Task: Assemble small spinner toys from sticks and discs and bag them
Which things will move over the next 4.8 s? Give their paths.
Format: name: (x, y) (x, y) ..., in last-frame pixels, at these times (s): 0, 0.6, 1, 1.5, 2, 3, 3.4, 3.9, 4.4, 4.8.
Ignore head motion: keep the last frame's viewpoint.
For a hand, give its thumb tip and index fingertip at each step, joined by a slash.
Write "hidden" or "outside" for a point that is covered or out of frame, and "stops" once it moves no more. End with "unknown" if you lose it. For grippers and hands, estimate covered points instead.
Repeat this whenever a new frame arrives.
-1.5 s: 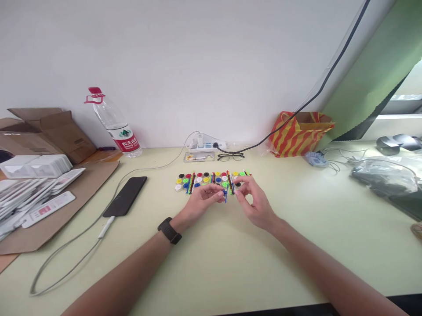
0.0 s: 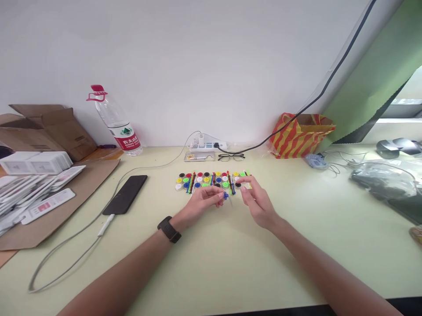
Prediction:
blue spinner toy: (227, 196) (229, 197) (227, 197) (227, 199) (232, 199) (268, 192) (284, 189) stops
black disc: (238, 184) (238, 184) (238, 184) (238, 184) (238, 184) (238, 184) (239, 185) (239, 189) (242, 205) (238, 206)
left hand: (225, 196)/(226, 196) (227, 197)/(229, 196) (225, 196)/(226, 198) (226, 198)/(227, 197) (230, 203)/(232, 199) (230, 203)/(231, 203) (229, 203)/(231, 203) (230, 198)/(229, 195) (233, 206)/(232, 202) (238, 224)/(247, 209)
right hand: (243, 189)/(236, 184) (231, 201)/(229, 191) (239, 198)/(237, 181) (230, 201)/(230, 191) (230, 204)/(229, 187) (259, 183)/(256, 181) (244, 190)/(237, 186) (242, 191)/(242, 192) (252, 178)/(250, 180) (255, 184)/(260, 190)

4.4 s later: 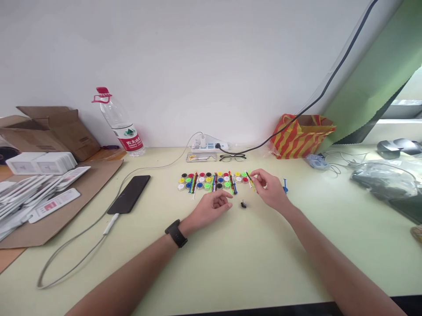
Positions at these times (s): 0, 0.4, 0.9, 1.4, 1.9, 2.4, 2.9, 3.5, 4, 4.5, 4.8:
black disc: (243, 205) (240, 205) (235, 206) (234, 209) (229, 201) (229, 203) (226, 196) (227, 199) (230, 197) (228, 193) (228, 192)
black stick: (250, 178) (250, 178) (252, 180) (253, 181) (254, 176) (256, 169) (234, 194) (231, 199) (230, 200) (229, 195) (230, 195)
left hand: (235, 206)/(234, 202) (240, 223)/(249, 208) (236, 217)/(243, 206) (237, 214)/(241, 209) (234, 206)/(233, 203) (234, 206)/(235, 203) (233, 204)/(233, 194) (234, 205)/(234, 200) (230, 200)/(232, 192) (228, 195)/(227, 191) (228, 195)/(227, 191)
right hand: (253, 178)/(251, 179) (257, 183)/(261, 189) (258, 188)/(260, 190) (260, 188)/(261, 193) (262, 182)/(263, 184) (266, 170)/(267, 170) (238, 193)/(237, 192) (236, 200)/(235, 201) (238, 192)/(236, 190) (241, 191)/(241, 171) (245, 185)/(242, 184)

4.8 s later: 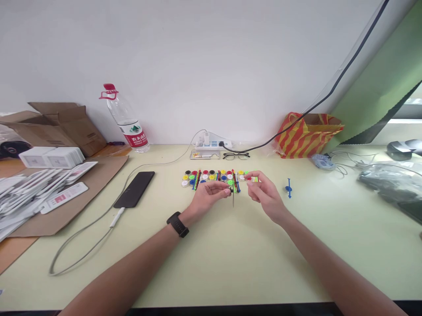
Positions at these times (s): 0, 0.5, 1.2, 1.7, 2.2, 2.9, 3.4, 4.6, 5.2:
right hand: (248, 182)/(246, 181) (236, 195)/(238, 192) (246, 185)/(243, 182) (237, 196)/(237, 189) (240, 194)/(238, 188) (237, 196)/(237, 188) (240, 193)/(240, 184) (238, 192)/(244, 192) (242, 188)/(245, 187)

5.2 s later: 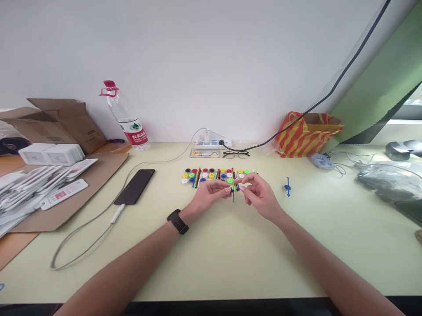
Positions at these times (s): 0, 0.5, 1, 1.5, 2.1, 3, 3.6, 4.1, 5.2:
right hand: (241, 186)/(244, 185) (240, 187)/(241, 185) (240, 187)/(242, 186) (240, 187)/(242, 187) (242, 187)/(244, 185) (241, 188)/(241, 186) (241, 186)/(240, 183) (244, 183)/(241, 180) (245, 183)/(240, 174)

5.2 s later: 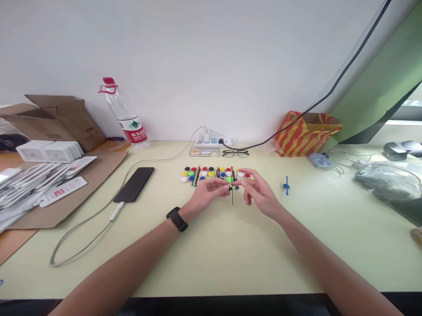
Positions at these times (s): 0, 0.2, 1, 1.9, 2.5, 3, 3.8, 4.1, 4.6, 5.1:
black disc: (231, 187) (231, 187) (230, 188) (230, 187) (230, 188) (233, 192) (279, 176) (280, 179) (282, 184) (282, 184)
black stick: (232, 188) (232, 188) (230, 189) (231, 188) (231, 189) (233, 194) (279, 176) (280, 178) (283, 182) (283, 182)
left hand: (230, 189)/(229, 186) (230, 188)/(230, 186) (230, 188)/(230, 186) (231, 188)/(229, 185) (230, 188)/(229, 186) (232, 192)/(232, 187) (236, 199)/(235, 196) stops
right hand: (244, 181)/(239, 173) (244, 180)/(240, 172) (244, 181)/(239, 178) (247, 178)/(241, 174) (241, 184)/(240, 178) (235, 192)/(235, 184) (277, 182)/(278, 174) (273, 177)/(273, 173) (256, 181)/(252, 181) (258, 176)/(257, 178)

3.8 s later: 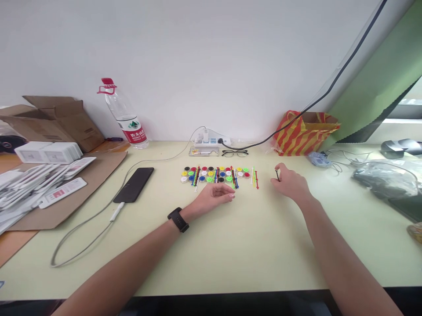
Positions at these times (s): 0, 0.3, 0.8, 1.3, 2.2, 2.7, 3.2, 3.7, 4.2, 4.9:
white disc: (241, 175) (241, 175) (241, 175) (241, 175) (245, 185) (237, 207) (240, 226) (237, 208) (230, 191) (229, 195)
white stick: (252, 176) (252, 176) (252, 182) (257, 174) (252, 182) (243, 200) (239, 181) (238, 180) (226, 192) (233, 196)
left hand: (235, 198)/(235, 195) (235, 198)/(235, 195) (236, 198)/(235, 196) (236, 198)/(235, 196) (236, 199)/(236, 196) (240, 211)/(237, 208) (243, 226)/(247, 203) (241, 211)/(237, 209) (232, 190)/(236, 189) (236, 198)/(233, 196)
right hand: (277, 180)/(277, 173) (272, 176)/(272, 172) (256, 180)/(251, 181) (258, 175)/(256, 177) (257, 179)/(258, 184) (244, 194)/(243, 197) (246, 184)/(242, 181) (244, 185)/(242, 180) (238, 194)/(236, 185) (235, 196)/(232, 193)

